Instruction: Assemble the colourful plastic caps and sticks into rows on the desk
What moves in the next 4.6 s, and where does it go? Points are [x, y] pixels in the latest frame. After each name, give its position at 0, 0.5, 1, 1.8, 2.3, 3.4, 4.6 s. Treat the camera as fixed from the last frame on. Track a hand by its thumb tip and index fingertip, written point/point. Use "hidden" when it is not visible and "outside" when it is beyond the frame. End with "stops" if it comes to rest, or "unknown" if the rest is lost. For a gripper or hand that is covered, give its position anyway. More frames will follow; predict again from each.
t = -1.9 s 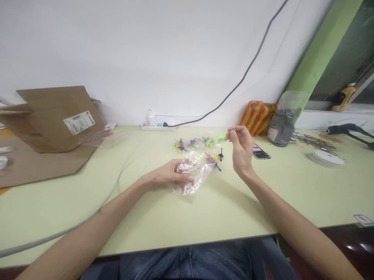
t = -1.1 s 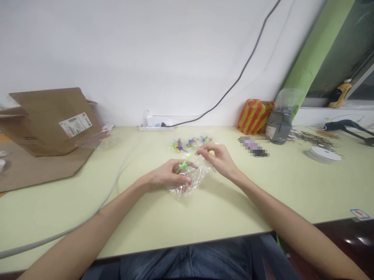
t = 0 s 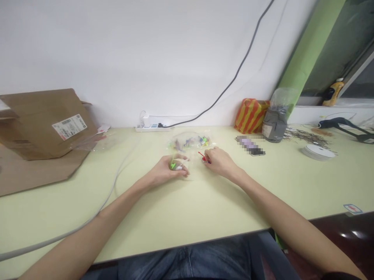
clear plastic bag: [186, 165] [189, 164] [190, 168] [188, 174] stops
green stick with cap: [172, 165] [173, 165] [175, 169] [176, 172] stops
red stick with cap: [204, 158] [204, 154] [203, 140] [200, 148] [182, 174] [185, 169] [182, 172]
blue stick with cap: [212, 163] [212, 163] [212, 163] [212, 163] hidden hidden [196, 156]
left hand: [188, 173]/[189, 162] [190, 173]/[188, 165] [191, 178]/[191, 166] [190, 185]/[192, 175] [190, 188]/[190, 177] [190, 180]/[193, 154] [190, 181]/[194, 157]
right hand: [208, 162]/[208, 163] [207, 154]/[207, 158] [211, 137]/[206, 141] [205, 140]/[206, 142] [193, 168]/[190, 171] [208, 161]/[203, 153] [199, 148]/[198, 156]

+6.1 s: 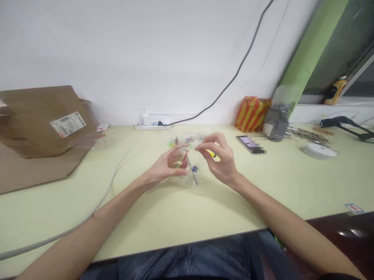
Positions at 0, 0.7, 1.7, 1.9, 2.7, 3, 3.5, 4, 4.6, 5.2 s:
clear plastic bag: [185, 165] [188, 164] [185, 172] [186, 177] [184, 168] [184, 168] [184, 178] [184, 187] [184, 185] [181, 172]
green stick with cap: hidden [180, 165] [176, 169] [177, 173] [176, 168] hidden hidden hidden [173, 181] [173, 179]
red stick with cap: [185, 162] [187, 162] [184, 169] [184, 174] [184, 167] [184, 168] [185, 174] [184, 179] [182, 184] [180, 170]
blue stick with cap: [194, 170] [195, 165] [188, 175] [189, 179] [190, 170] [191, 172] [187, 185] [186, 192] [185, 191] [188, 178]
black stick with cap: hidden hidden [207, 140] [198, 152] [176, 162] [177, 165] [177, 167] [180, 172] [182, 169] [174, 172]
yellow stick with cap: [212, 154] [212, 154] [212, 154] [212, 154] [212, 154] [207, 144] [199, 151] [202, 163] [194, 175] [188, 168]
left hand: [190, 173]/[191, 146] [192, 172]/[195, 164] [190, 176]/[191, 159] [190, 183]/[194, 164] [190, 175]/[191, 160] [191, 175]/[190, 162] [191, 182]/[193, 168] [192, 182]/[197, 173] [191, 172]/[194, 173] [185, 159]/[181, 156]
right hand: [203, 148]/[196, 150] [214, 139]/[212, 134] [213, 139]/[209, 140] [203, 147]/[200, 150] [206, 149]/[205, 143] [213, 151]/[206, 150] [206, 142]/[203, 146] [202, 147]/[203, 149] [199, 162]/[201, 162] [194, 153]/[192, 154]

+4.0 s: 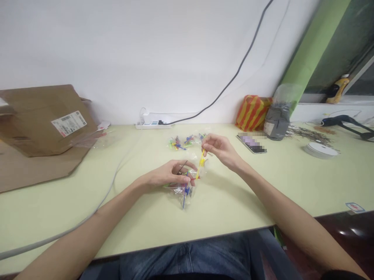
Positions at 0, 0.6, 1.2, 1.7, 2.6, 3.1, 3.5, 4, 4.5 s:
clear plastic bag: [185, 185] [184, 184] [182, 171] [188, 172] [187, 182] [186, 183] [186, 187] [150, 158] [148, 149]
green stick with cap: hidden [174, 180] [173, 178] [182, 183] [180, 189] [178, 190] [179, 193] [145, 167] [143, 155]
red stick with cap: [184, 177] [182, 183] [180, 169] [189, 175] [189, 182] [186, 185] [187, 189] [151, 160] hidden
blue stick with cap: [186, 191] [185, 189] [189, 177] [197, 176] [197, 183] [195, 185] [196, 189] [159, 159] [156, 149]
black stick with cap: [180, 170] [182, 167] [175, 170] [183, 174] [182, 180] [179, 182] [180, 185] [147, 157] hidden
yellow stick with cap: hidden [194, 173] [188, 167] [193, 168] [193, 174] [193, 175] [193, 181] [154, 153] hidden
left hand: [192, 181]/[198, 172] [192, 171]/[195, 171] [186, 158]/[182, 155] [182, 151]/[179, 155] [186, 156]/[176, 163] [187, 158]/[188, 157] [188, 162]/[186, 170] [147, 138]/[149, 142] [148, 135]/[148, 138]
right hand: [202, 146]/[203, 148] [199, 161]/[201, 161] [194, 152]/[192, 153] [197, 147]/[195, 152] [194, 151]/[194, 150] [189, 157]/[190, 161] [186, 161]/[190, 166] [190, 161]/[191, 164] [190, 169]/[189, 173]

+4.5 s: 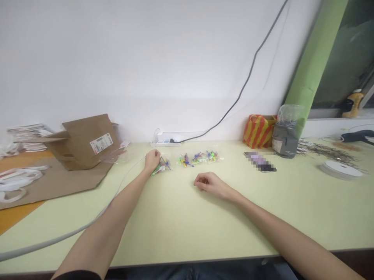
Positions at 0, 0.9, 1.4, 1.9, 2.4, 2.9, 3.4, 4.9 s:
clear plastic bag: [212, 156] [212, 156] [212, 156] [212, 156] [212, 156] [212, 156] [212, 156] [225, 176]
bunch of colourful capped sticks: [212, 156] [212, 156] [212, 156] [212, 156] [212, 156] [212, 156] [212, 156] [224, 177]
left hand: [162, 152]/[162, 154] [170, 169]/[172, 160] [170, 170]/[173, 161] [170, 170]/[173, 160] [176, 170]/[180, 159] [194, 185]/[199, 167] [192, 190]/[200, 177] [193, 189]/[200, 175]
right hand: [198, 185]/[197, 189] [273, 167]/[272, 159] [272, 164]/[273, 158] [274, 160]/[275, 157] [249, 162]/[247, 158] [200, 175]/[191, 159] [199, 178]/[191, 171] [219, 174]/[217, 169]

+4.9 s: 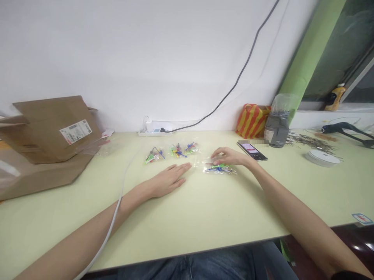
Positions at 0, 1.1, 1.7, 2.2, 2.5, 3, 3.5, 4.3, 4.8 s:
clear plastic bag: [220, 166] [224, 146] [230, 141] [181, 144] [183, 148] [181, 147] [185, 149] [188, 150] [185, 146]
bunch of colourful capped sticks: [219, 168] [191, 177] stops
left hand: [186, 181]/[193, 166] [184, 170]/[187, 157] [190, 182]/[200, 171] [174, 154]/[176, 146] [180, 162]/[173, 143] [178, 160]/[171, 141] [181, 162]/[174, 143] [181, 162]/[176, 146] [179, 159]/[172, 144]
right hand: [213, 165]/[211, 159] [223, 136]/[221, 130] [235, 136]/[234, 136] [194, 164]/[185, 160] [197, 156]/[201, 149] [197, 156]/[197, 149] [196, 156]/[199, 165] [195, 160]/[197, 162] [207, 148]/[205, 145]

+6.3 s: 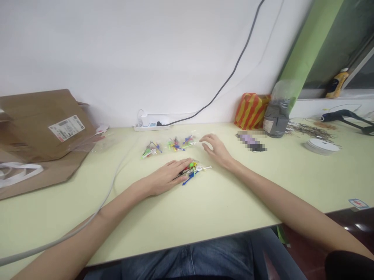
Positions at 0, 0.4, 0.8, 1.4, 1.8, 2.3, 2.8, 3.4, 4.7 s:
bunch of colourful capped sticks: [192, 170] [192, 170] [192, 170] [192, 170] [193, 167] [210, 158] [216, 158] stops
black stick with cap: [181, 173] [181, 173] [181, 173] [181, 173] [185, 169] [200, 157] [183, 170] [181, 166] [185, 178]
left hand: [188, 178]/[196, 162] [187, 176]/[191, 169] [186, 174]/[188, 168] [185, 174]/[187, 161] [183, 175]/[184, 160] [183, 175]/[185, 161] [184, 172]/[186, 169] [184, 168]/[184, 170] [181, 181]/[180, 180]
right hand: [204, 144]/[198, 142] [180, 182]/[169, 164] [191, 168]/[178, 158] [184, 186]/[173, 163] [191, 170]/[186, 169] [204, 156]/[205, 158] [187, 167]/[184, 168] [188, 165]/[183, 167] [190, 182]/[187, 183]

